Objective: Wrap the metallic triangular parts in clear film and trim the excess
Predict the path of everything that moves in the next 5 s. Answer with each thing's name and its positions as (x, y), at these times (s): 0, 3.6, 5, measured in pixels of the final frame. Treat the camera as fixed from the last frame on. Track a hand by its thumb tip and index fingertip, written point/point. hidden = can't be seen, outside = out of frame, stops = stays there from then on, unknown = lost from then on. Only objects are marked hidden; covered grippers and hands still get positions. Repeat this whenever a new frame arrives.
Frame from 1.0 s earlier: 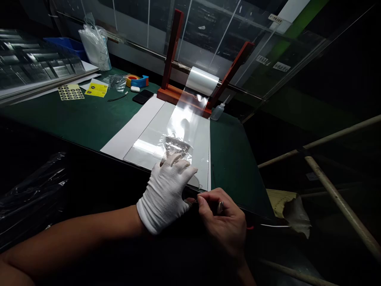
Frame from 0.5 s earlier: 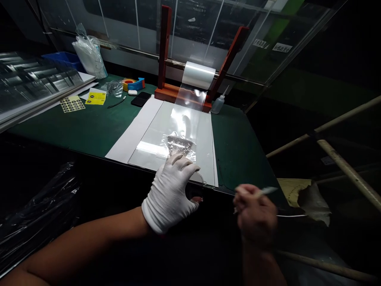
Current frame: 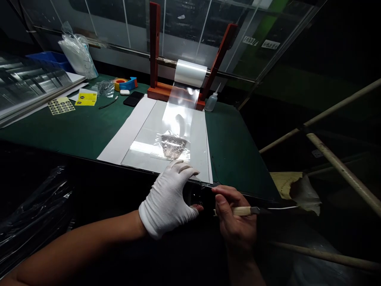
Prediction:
wooden-handled trimming knife: (244, 211) (250, 232) (202, 217)
shiny translucent triangular part: (199, 197) (224, 210) (185, 207)
left hand: (199, 205)/(200, 172) (216, 250)/(216, 181) (146, 189)/(169, 169)
right hand: (218, 194)/(216, 191) (224, 218)/(228, 200) (206, 239)/(203, 186)

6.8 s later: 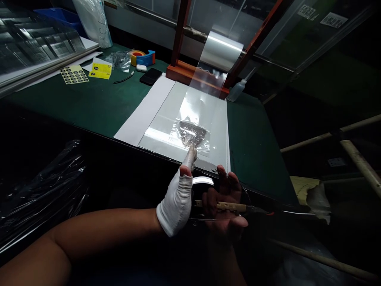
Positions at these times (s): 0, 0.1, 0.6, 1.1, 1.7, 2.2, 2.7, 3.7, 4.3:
wooden-handled trimming knife: (232, 207) (230, 207) (222, 201) (207, 195) (200, 194) (200, 193) (199, 192) hidden hidden
shiny translucent triangular part: (214, 197) (214, 196) (205, 191) (191, 186) (186, 185) (185, 181) (186, 183) (203, 107) hidden
left hand: (182, 162)/(196, 147) (180, 163)/(195, 146) (162, 164)/(189, 146) (141, 158)/(170, 137) (139, 157)/(168, 138) (135, 157)/(166, 136) (139, 157)/(168, 138) (189, 160)/(183, 139) (186, 160)/(182, 143)
right hand: (244, 219)/(231, 174) (243, 221)/(231, 173) (234, 220)/(229, 167) (215, 210)/(216, 162) (208, 204)/(209, 161) (210, 205)/(209, 160) (209, 201)/(206, 160) (196, 90)/(209, 97) unknown

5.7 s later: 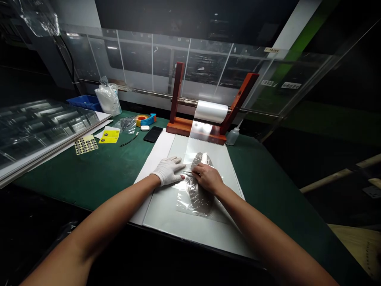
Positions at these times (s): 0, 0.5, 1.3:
wooden-handled trimming knife: (192, 173) (227, 183) (220, 247)
shiny translucent triangular part: (196, 198) (196, 198) (207, 223)
left hand: (185, 178)/(186, 166) (184, 177)/(185, 165) (176, 199)/(171, 198)
right hand: (193, 172)/(193, 174) (230, 181)/(228, 186) (220, 250)/(206, 225)

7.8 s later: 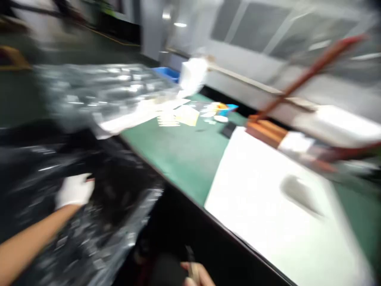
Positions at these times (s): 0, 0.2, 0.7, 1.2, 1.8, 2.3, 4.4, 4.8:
wooden-handled trimming knife: hidden hidden outside outside (331, 214) (334, 223) (342, 212) (330, 214)
shiny translucent triangular part: (299, 195) (299, 195) (299, 195) (299, 195) (303, 191) (314, 198) (310, 220) (290, 211)
roll of clear film: (339, 126) (339, 126) (339, 126) (339, 126) (342, 126) (354, 127) (356, 130) (342, 127)

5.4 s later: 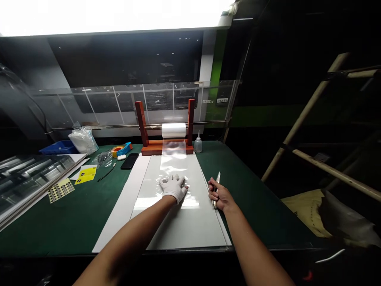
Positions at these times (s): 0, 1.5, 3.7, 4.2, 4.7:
wooden-handled trimming knife: (216, 189) (217, 188) hidden hidden outside
right hand: (210, 175)/(209, 183) (210, 178)/(208, 183) outside unknown

